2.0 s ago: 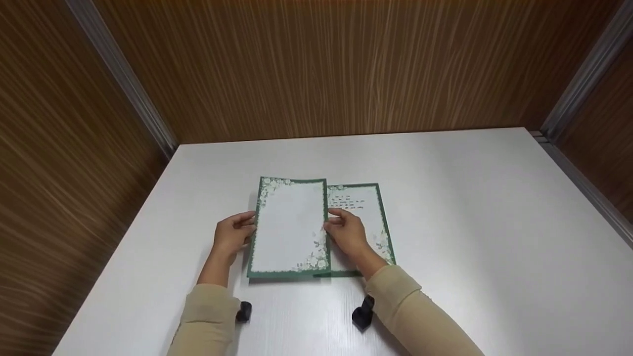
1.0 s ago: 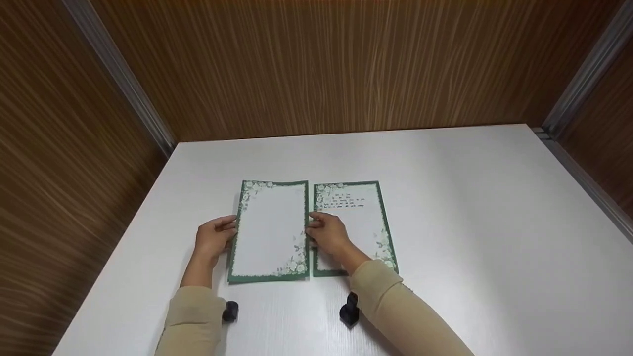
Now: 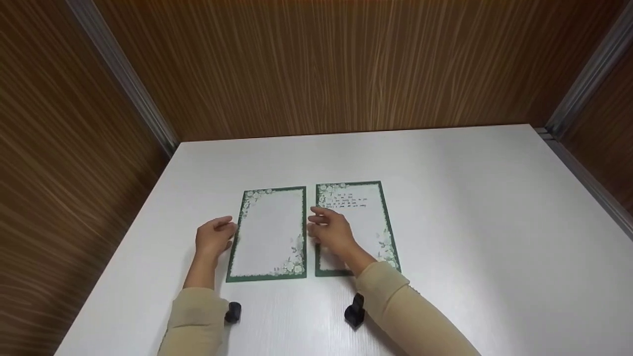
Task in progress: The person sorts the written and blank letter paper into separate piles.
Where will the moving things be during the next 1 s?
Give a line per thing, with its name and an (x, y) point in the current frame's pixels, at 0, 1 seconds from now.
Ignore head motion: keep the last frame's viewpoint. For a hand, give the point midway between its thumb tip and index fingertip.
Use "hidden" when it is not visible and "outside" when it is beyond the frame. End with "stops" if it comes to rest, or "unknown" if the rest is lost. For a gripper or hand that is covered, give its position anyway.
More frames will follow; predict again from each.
left hand: (239, 219) (285, 213)
right hand: (316, 215) (355, 203)

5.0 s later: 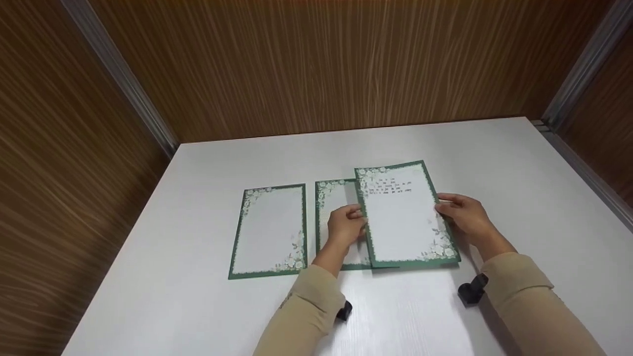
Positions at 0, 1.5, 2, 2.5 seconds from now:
written green-bordered letter paper: (402, 214) (435, 218) stops
left hand: (369, 210) (402, 211) (403, 213) (399, 207)
right hand: (441, 198) (474, 200) (481, 202) (483, 192)

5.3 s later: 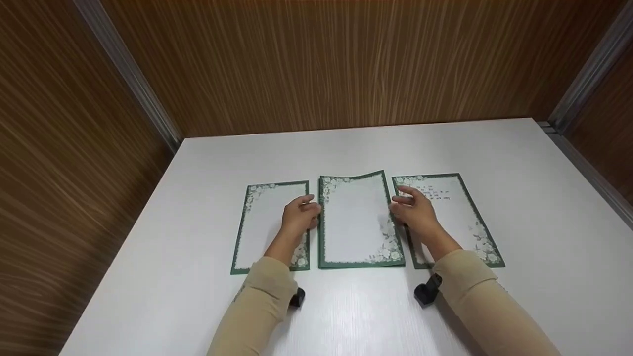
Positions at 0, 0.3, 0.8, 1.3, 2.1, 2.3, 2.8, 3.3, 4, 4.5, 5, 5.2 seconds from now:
blank green-bordered letter paper: (357, 219) (355, 218) (353, 218) (338, 216) (303, 218) (296, 220) (280, 222) (276, 224) stops
left hand: (322, 199) (323, 201) (322, 203) (308, 204) (274, 206) (267, 208) (253, 209) (247, 212) (243, 214) (250, 211) (280, 208) (292, 206)
right hand: (399, 193) (398, 197) (394, 200) (378, 201) (344, 204) (337, 206) (322, 207) (317, 210) (316, 210) (329, 206) (356, 200) (364, 197)

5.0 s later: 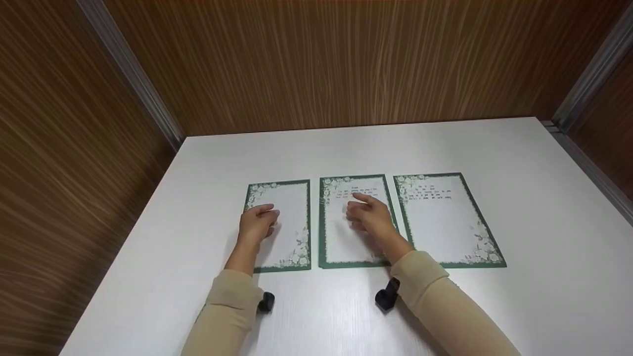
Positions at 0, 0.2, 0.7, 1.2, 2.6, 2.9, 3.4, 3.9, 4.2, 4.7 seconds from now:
written green-bordered letter paper: (356, 220) (356, 220) (356, 220) (356, 220) (357, 217) (359, 216) (371, 214) (392, 213) (403, 213) (424, 213)
left hand: (281, 206) (293, 205) (316, 203) (323, 205) (327, 204) (328, 206) (340, 206) (360, 205) (370, 205) (391, 206)
right hand: (357, 199) (365, 196) (388, 191) (405, 192) (399, 196) (398, 198) (411, 197) (430, 196) (440, 195) (462, 195)

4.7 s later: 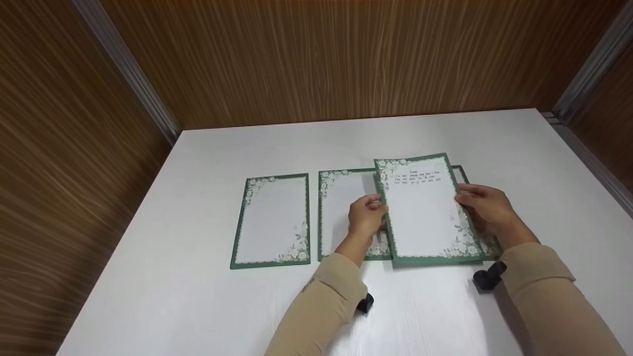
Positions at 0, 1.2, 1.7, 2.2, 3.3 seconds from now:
written green-bordered letter paper: (423, 207) (443, 211) stops
left hand: (390, 199) (407, 203) (408, 204) (409, 204) (363, 191)
right hand: (461, 188) (480, 190) (484, 189) (486, 189) (463, 176)

